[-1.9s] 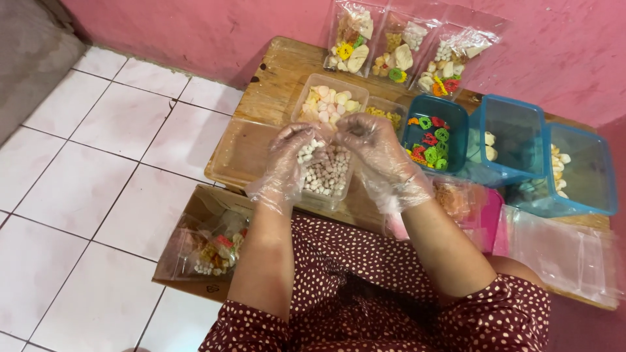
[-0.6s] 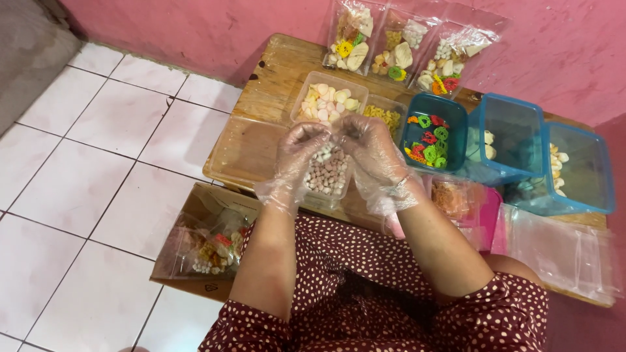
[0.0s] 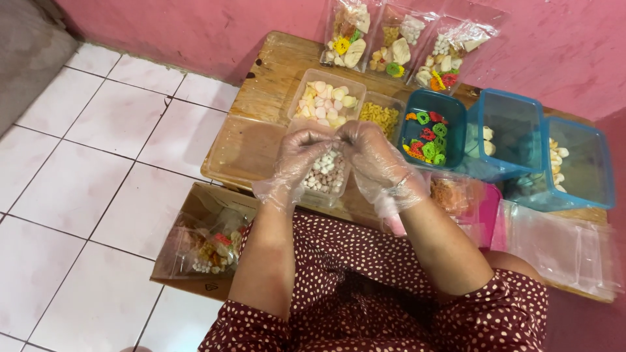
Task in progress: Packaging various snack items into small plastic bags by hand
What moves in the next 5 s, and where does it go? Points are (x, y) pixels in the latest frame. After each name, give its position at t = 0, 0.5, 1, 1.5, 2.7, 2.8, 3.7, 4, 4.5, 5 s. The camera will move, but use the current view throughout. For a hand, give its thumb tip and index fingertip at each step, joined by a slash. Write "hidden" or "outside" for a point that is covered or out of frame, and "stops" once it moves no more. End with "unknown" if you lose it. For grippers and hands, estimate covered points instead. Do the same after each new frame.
small bag of white round snacks: (327, 160) (325, 157) (324, 156) (328, 157) (374, 167) (383, 170) (402, 174) (401, 171) (402, 172) (398, 179)
left hand: (334, 145)/(331, 136) (331, 143)/(330, 134) (332, 139)/(325, 134) (335, 142)/(330, 136) (386, 152)/(384, 143) (396, 157)/(394, 147) (404, 160)/(406, 151) (408, 157)/(399, 132) (409, 182)/(407, 165) (412, 186)/(406, 170)
right hand: (338, 145)/(332, 144) (338, 147)/(334, 143) (336, 148)/(331, 141) (337, 147)/(334, 140) (393, 154)/(388, 156) (400, 157)/(395, 157) (409, 165)/(407, 161) (409, 157)/(406, 154) (406, 156)/(403, 154) (405, 157)/(402, 159)

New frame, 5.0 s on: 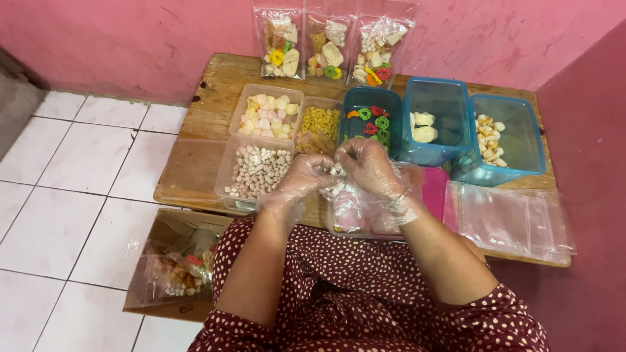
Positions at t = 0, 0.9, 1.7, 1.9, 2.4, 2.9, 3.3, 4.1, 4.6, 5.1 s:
small bag of white round snacks: (335, 176) (322, 181) (319, 172) (320, 157) (350, 103) (364, 122) (358, 141) (343, 122) (327, 134) (332, 128)
left hand: (347, 181)/(342, 166) (330, 157)/(329, 156) (324, 148)/(321, 146) (303, 129)/(300, 131) (242, 120)/(244, 124) (258, 122)/(258, 125) (269, 122)/(268, 125) (277, 126)/(275, 128) (281, 127)/(280, 130) (279, 119)/(281, 131)
right hand: (339, 153)/(338, 156) (328, 165)/(329, 167) (326, 156)/(325, 160) (331, 144)/(329, 147) (365, 89)/(365, 90) (372, 123)/(371, 119) (360, 142)/(360, 137) (349, 122)/(350, 115) (329, 145)/(329, 141) (472, 121)/(469, 124)

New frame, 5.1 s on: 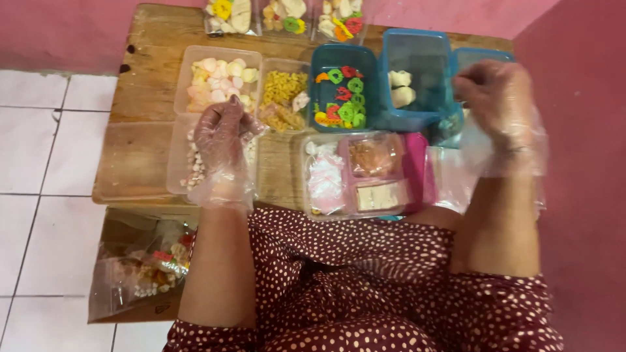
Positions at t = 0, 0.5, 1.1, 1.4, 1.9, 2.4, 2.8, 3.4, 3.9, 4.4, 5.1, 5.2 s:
empty clear zip bag: (454, 176) (454, 176) (454, 176) (454, 176) (498, 186) (542, 193) outside (358, 108) (311, 127) (303, 131) (301, 141) (301, 142)
left hand: (236, 98)/(240, 113) (279, 99)/(276, 100) (279, 103)/(277, 105) (277, 102)/(274, 104) (279, 100)/(277, 104) (280, 102)/(280, 102) (281, 103)/(279, 103) (367, 172)/(287, 92) (353, 168)/(304, 89) (334, 161)/(297, 93) (330, 147)/(299, 92) (339, 146)/(302, 96)
right hand: (456, 86)/(453, 90) (486, 161)/(516, 135) (481, 191)/(529, 184) (512, 179)/(532, 181) (529, 182)/(539, 180) (571, 178)/(572, 183) outside (403, 103)/(412, 109) (347, 117)/(354, 118) (334, 134)/(324, 125) (323, 153)/(312, 148) (319, 159)/(310, 147)

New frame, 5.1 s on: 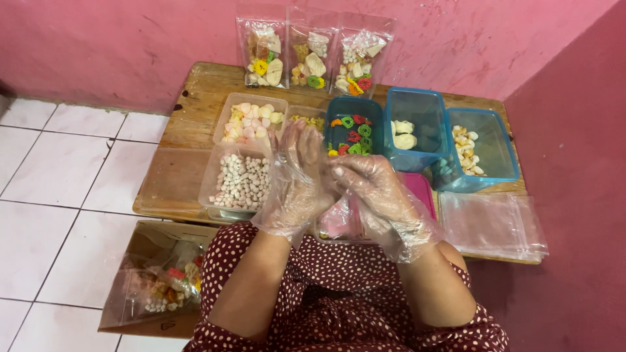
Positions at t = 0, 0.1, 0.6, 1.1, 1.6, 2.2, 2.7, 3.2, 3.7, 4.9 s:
empty clear zip bag: (313, 161) (313, 162) (318, 162) (320, 163) (324, 164) (333, 164) (329, 164) (321, 146) (302, 130) (332, 142)
left hand: (338, 171)/(314, 123) (343, 167)/(316, 125) (332, 172)/(336, 138) (337, 174)/(343, 143) (344, 183)/(347, 151) (344, 168)/(355, 148) (338, 163)/(354, 147) (356, 173)/(359, 141) (297, 150)/(324, 132) (348, 171)/(341, 162)
right hand: (331, 174)/(322, 170) (327, 178)/(320, 169) (326, 172)/(324, 163) (328, 165)/(324, 160) (329, 180)/(330, 176) (354, 165)/(352, 136) (354, 172)/(343, 164) (343, 182)/(334, 131) unknown

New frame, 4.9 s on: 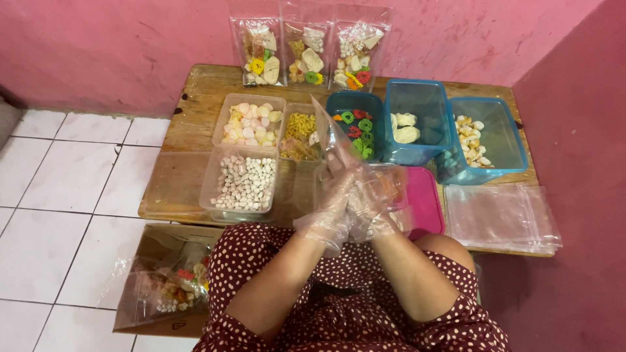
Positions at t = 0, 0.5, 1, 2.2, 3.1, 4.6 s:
empty clear zip bag: (333, 140) (315, 139) (320, 159) (373, 172) (322, 156) (324, 158)
left hand: (350, 169)/(343, 160) (339, 143)/(327, 155) (351, 158)/(342, 159) (332, 151)/(330, 158) (329, 149)/(330, 151) (342, 156)/(337, 154)
right hand: (381, 194)/(371, 170) (374, 191)/(361, 170) (341, 146)/(325, 128) (341, 166)/(328, 146) (323, 170)/(324, 140) (367, 204)/(365, 176)

